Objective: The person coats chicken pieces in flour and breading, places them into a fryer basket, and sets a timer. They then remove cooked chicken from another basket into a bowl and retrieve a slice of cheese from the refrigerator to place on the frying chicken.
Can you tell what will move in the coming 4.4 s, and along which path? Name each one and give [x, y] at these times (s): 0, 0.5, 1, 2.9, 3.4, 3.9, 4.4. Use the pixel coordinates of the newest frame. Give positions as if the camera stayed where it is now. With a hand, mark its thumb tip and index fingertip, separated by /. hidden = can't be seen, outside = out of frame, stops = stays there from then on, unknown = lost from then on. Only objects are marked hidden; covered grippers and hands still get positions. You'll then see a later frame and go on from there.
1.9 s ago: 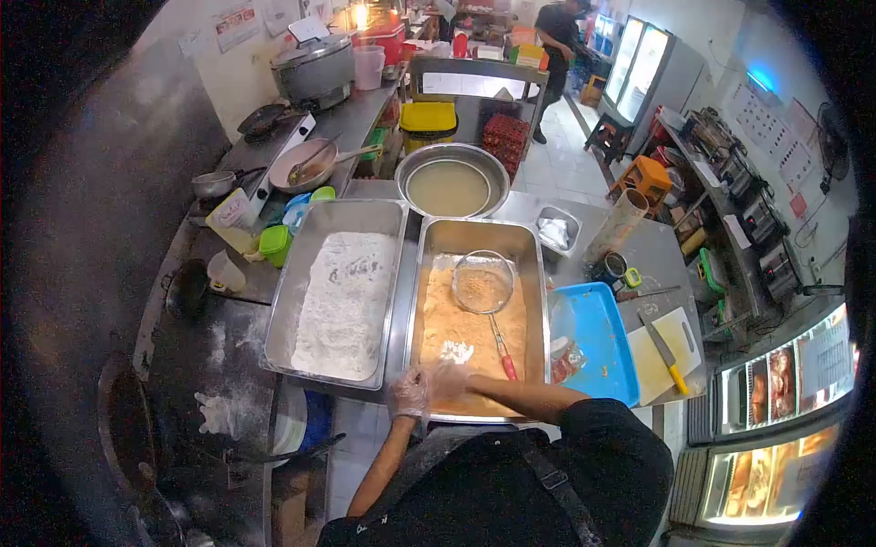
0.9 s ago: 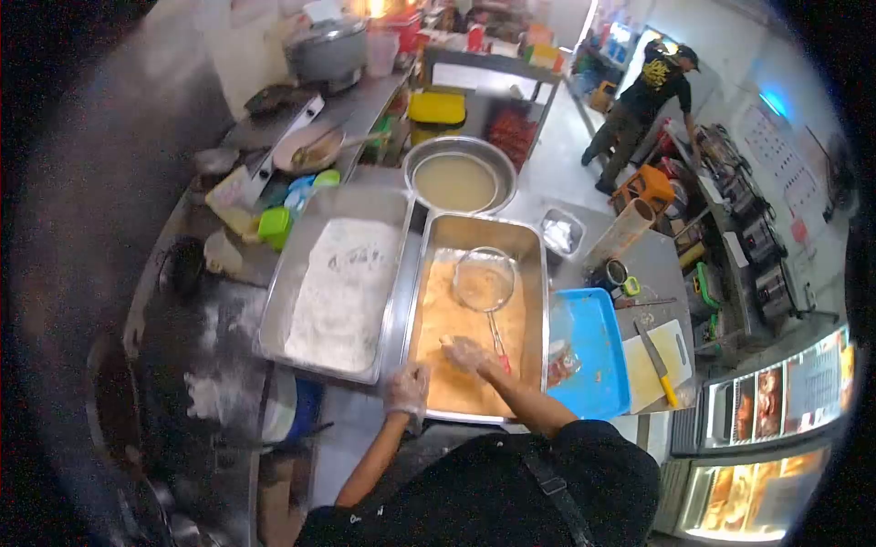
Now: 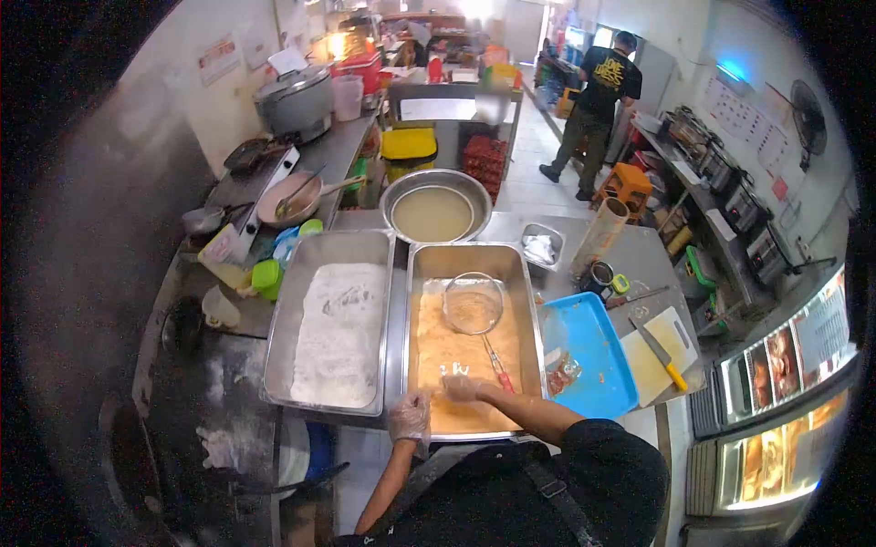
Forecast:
breaded raw chicken drumstick: [450, 372] [448, 374] [453, 357] [454, 256] [445, 228] [424, 221] [430, 217]
left hand: [427, 394]/[424, 396] [430, 392]/[428, 397] [428, 394]/[427, 397] [426, 399]/[427, 401] [425, 398]/[426, 402] [428, 412]/[429, 415] [424, 406]/[426, 409]
right hand: [454, 395]/[453, 392] [447, 384]/[443, 377] [456, 354]/[451, 347] [466, 243]/[464, 239] [448, 215]/[452, 215] [424, 218]/[424, 219] [437, 202]/[441, 194]

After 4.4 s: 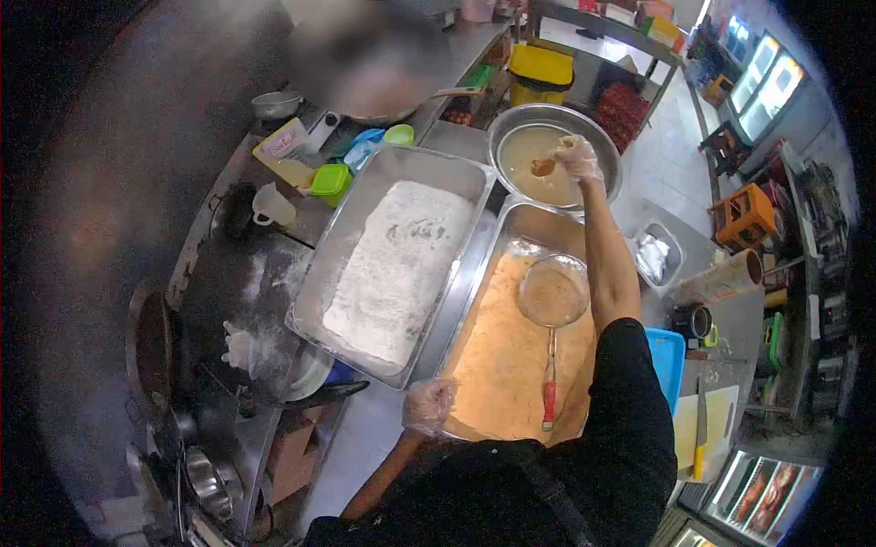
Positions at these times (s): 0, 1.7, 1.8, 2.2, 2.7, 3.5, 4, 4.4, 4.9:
breaded raw chicken drumstick: [545, 167] hidden hidden hidden [492, 348] [488, 364] [485, 374] [469, 347] [507, 339]
left hand: [454, 390]/[455, 392] [454, 380]/[454, 378] [455, 383]/[457, 379] [455, 380]/[457, 377] [455, 378]/[460, 377] [458, 378]/[459, 375] [457, 381]/[458, 378] [454, 378]/[454, 372] [457, 383]/[460, 378]
right hand: [559, 153]/[566, 144] [475, 386]/[485, 382] [474, 393]/[485, 383] [476, 374]/[475, 375] [490, 374]/[491, 360] [480, 391]/[483, 369] [488, 394]/[498, 389] [470, 353]/[475, 345] [520, 349]/[515, 341]

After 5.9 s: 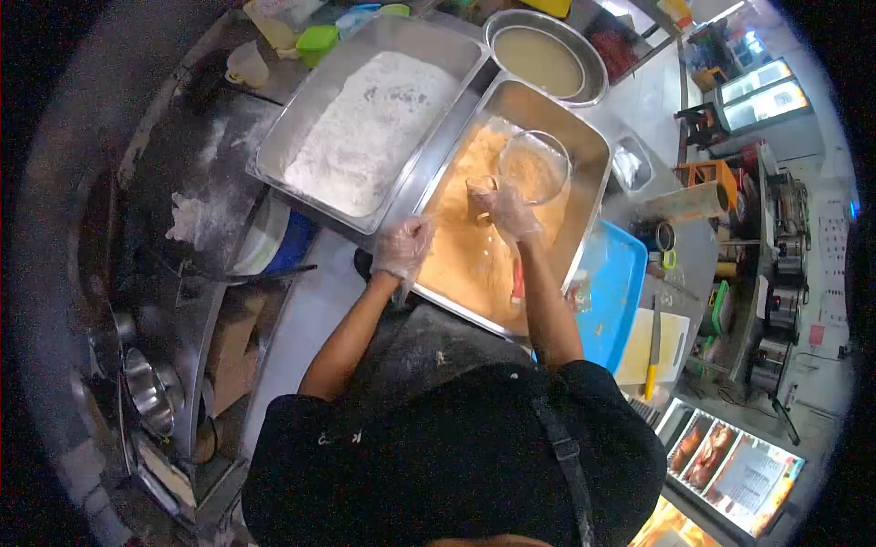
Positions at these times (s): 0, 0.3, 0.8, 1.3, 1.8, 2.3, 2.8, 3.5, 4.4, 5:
breaded raw chicken drumstick: [478, 204] [458, 201] [476, 193] [479, 196] [482, 199] [485, 202] [458, 188] [463, 210] [481, 195] [479, 212]
right hand: [486, 208]/[489, 200] [459, 230]/[465, 223] [477, 191]/[482, 192] [499, 222]/[500, 220] [497, 208]/[497, 209] [500, 201]/[501, 192] [454, 222]/[457, 221] [467, 211]/[470, 204] [500, 200]/[496, 187] [512, 213]/[513, 212]

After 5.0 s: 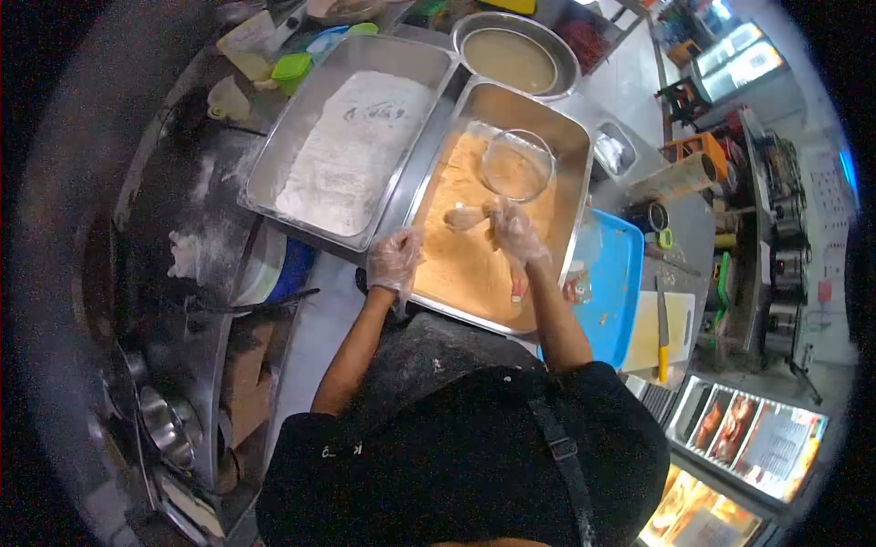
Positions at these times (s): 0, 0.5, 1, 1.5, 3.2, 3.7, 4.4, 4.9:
breaded raw chicken drumstick: [467, 217] [551, 217] [417, 296] outside outside outside outside outside
left hand: [422, 237]/[424, 239] [420, 234]/[421, 230] [324, 321]/[329, 313] outside/[273, 544] outside outside outside outside
right hand: [500, 214]/[500, 213] [554, 207]/[559, 204] [484, 240]/[477, 240] outside outside [210, 536]/[204, 532] outside outside

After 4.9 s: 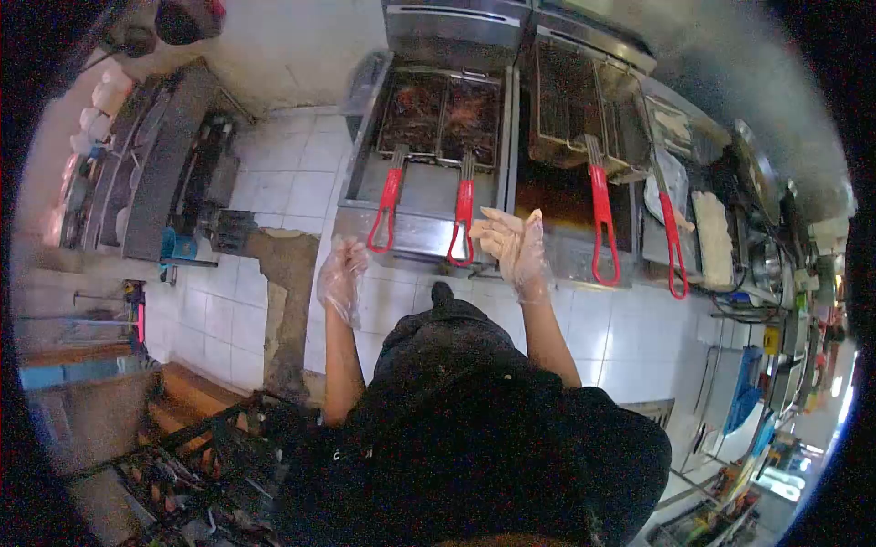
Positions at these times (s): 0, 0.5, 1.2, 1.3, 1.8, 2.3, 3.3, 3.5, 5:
red-handled fryer basket with fried chicken: [471, 123] [471, 123] [470, 107] [470, 105] [470, 105] [469, 115] [470, 111] [468, 113] [479, 76]
red-handled fryer basket with fried chicken: [413, 115] [413, 115] [411, 109] [411, 109] [411, 108] [412, 109] [414, 109] [414, 111] [397, 62]
left hand: [341, 240]/[358, 241] [369, 202]/[375, 213] [392, 175]/[400, 200] [391, 177]/[398, 201] [393, 177]/[396, 200] [394, 189]/[398, 209] [393, 204]/[400, 212] [401, 200]/[406, 211] [364, 157]/[364, 171]
right hand: [548, 214]/[494, 214] [487, 202]/[461, 224] [462, 179]/[443, 196] [458, 187]/[441, 197] [451, 194]/[442, 204] [457, 181]/[443, 193] [446, 195]/[440, 204] [447, 187]/[443, 195] [460, 158]/[450, 170]

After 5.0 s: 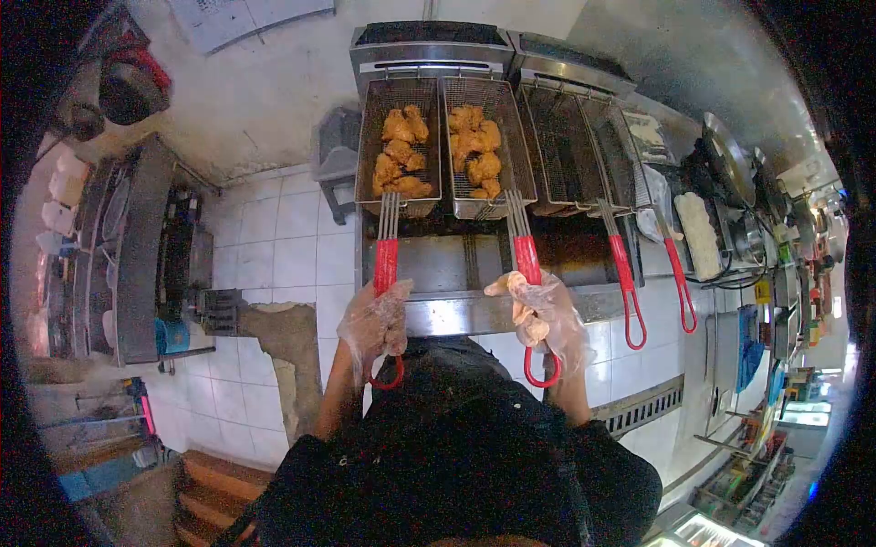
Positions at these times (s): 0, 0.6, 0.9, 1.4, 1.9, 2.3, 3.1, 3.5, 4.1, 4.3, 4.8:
red-handled fryer basket with fried chicken: [485, 148] [481, 141] [480, 149] [484, 151] [490, 153] [535, 196] [525, 206] [580, 239] [630, 207] [629, 179] [607, 185]
empty red-handled fryer basket: [564, 149] [564, 149] [564, 149] [564, 149] [564, 149] [564, 149] [584, 130] [570, 87] [501, 89] [499, 110] [485, 133]
left hand: [413, 288]/[408, 295] [412, 272]/[404, 282] [413, 274]/[406, 288] [414, 273]/[409, 293] [380, 255]/[402, 272] [661, 350]/[656, 315] [665, 249]/[653, 268] [648, 278]/[638, 281] [560, 267]/[543, 283] [553, 278]/[539, 285] [537, 256]/[526, 271]
right hand: [521, 283]/[507, 290] [522, 263]/[507, 277] [521, 261]/[505, 276] [519, 268]/[505, 280] [519, 297]/[509, 301] [545, 326]/[540, 318] [550, 313]/[541, 307] [592, 341]/[575, 345] [631, 312]/[619, 314] [646, 276]/[630, 283] [646, 265]/[616, 275]

